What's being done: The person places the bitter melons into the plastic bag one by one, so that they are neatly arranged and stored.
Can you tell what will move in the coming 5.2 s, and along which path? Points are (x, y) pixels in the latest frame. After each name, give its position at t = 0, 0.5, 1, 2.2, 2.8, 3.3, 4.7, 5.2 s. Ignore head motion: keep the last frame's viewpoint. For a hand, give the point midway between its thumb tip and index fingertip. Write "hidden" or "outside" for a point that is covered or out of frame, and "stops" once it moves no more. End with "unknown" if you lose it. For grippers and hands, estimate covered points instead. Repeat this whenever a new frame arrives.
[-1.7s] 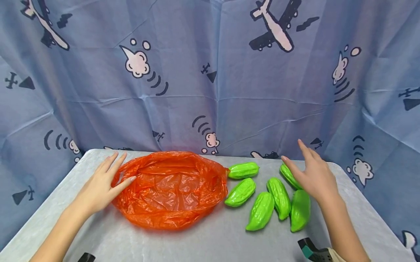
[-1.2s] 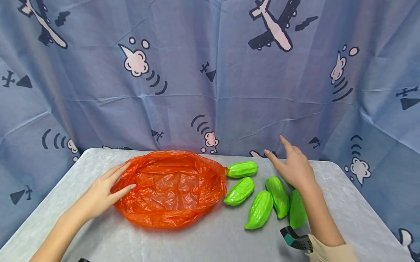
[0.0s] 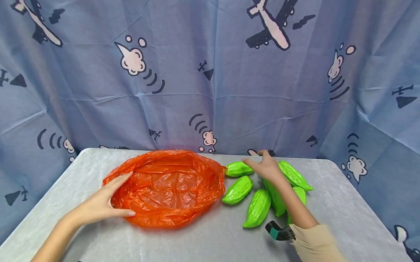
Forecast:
green bitter melon: (239, 169) (239, 169) (239, 169) (237, 168) (237, 167) (237, 167) (236, 165) (234, 159)
right hand: (258, 156) (256, 159) (254, 159) (247, 158) (247, 159) (247, 158) (244, 163) (244, 159)

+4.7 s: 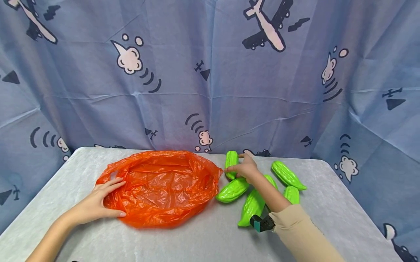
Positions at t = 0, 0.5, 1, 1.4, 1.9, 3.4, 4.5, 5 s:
green bitter melon: (232, 164) (230, 159) (226, 153) (217, 150) (199, 154) (160, 168) (154, 165) (151, 167)
right hand: (240, 162) (239, 159) (235, 152) (225, 150) (208, 153) (170, 168) (164, 165) (160, 168)

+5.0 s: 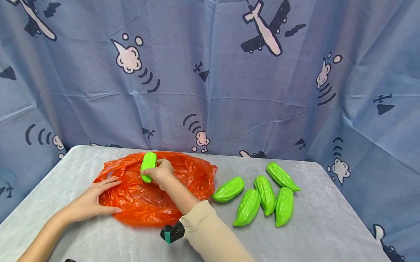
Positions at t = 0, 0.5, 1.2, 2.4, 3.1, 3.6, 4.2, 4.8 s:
right hand: (157, 167) (156, 170) (155, 170) (164, 168) (177, 166) (189, 165) (210, 162) (227, 163)

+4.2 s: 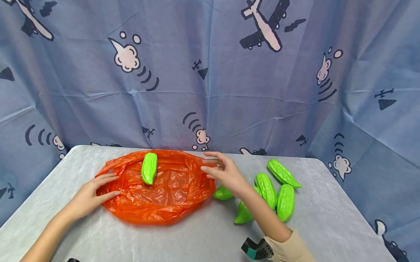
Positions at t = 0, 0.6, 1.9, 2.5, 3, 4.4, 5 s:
right hand: (210, 160) (228, 161) (270, 149) (294, 145) (302, 150) (289, 166) (289, 168)

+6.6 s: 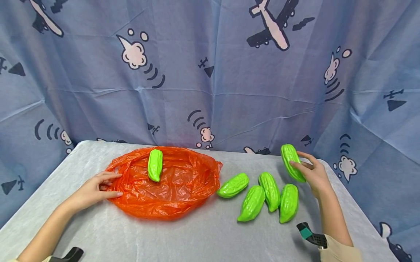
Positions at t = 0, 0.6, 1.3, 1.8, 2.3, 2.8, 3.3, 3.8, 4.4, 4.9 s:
green bitter melon: (293, 163) (286, 160) (277, 157) (267, 158) (260, 159) (257, 157) (254, 157) (249, 154) (238, 152) (225, 152)
right hand: (299, 156) (293, 151) (284, 150) (276, 154) (269, 153) (266, 152) (263, 152) (258, 150) (248, 148) (235, 148)

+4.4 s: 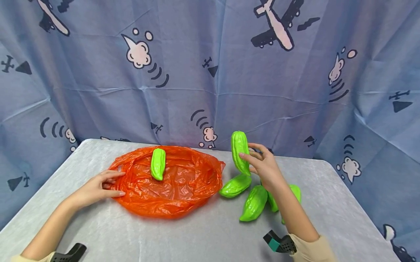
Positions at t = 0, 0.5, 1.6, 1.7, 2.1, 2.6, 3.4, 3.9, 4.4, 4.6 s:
green bitter melon: (241, 152) (228, 152) (200, 155) (197, 156) (190, 158) (180, 159) (175, 161) (171, 163) (169, 165) (168, 165)
right hand: (251, 148) (238, 148) (210, 151) (207, 152) (200, 155) (191, 156) (185, 158) (181, 161) (178, 163) (177, 163)

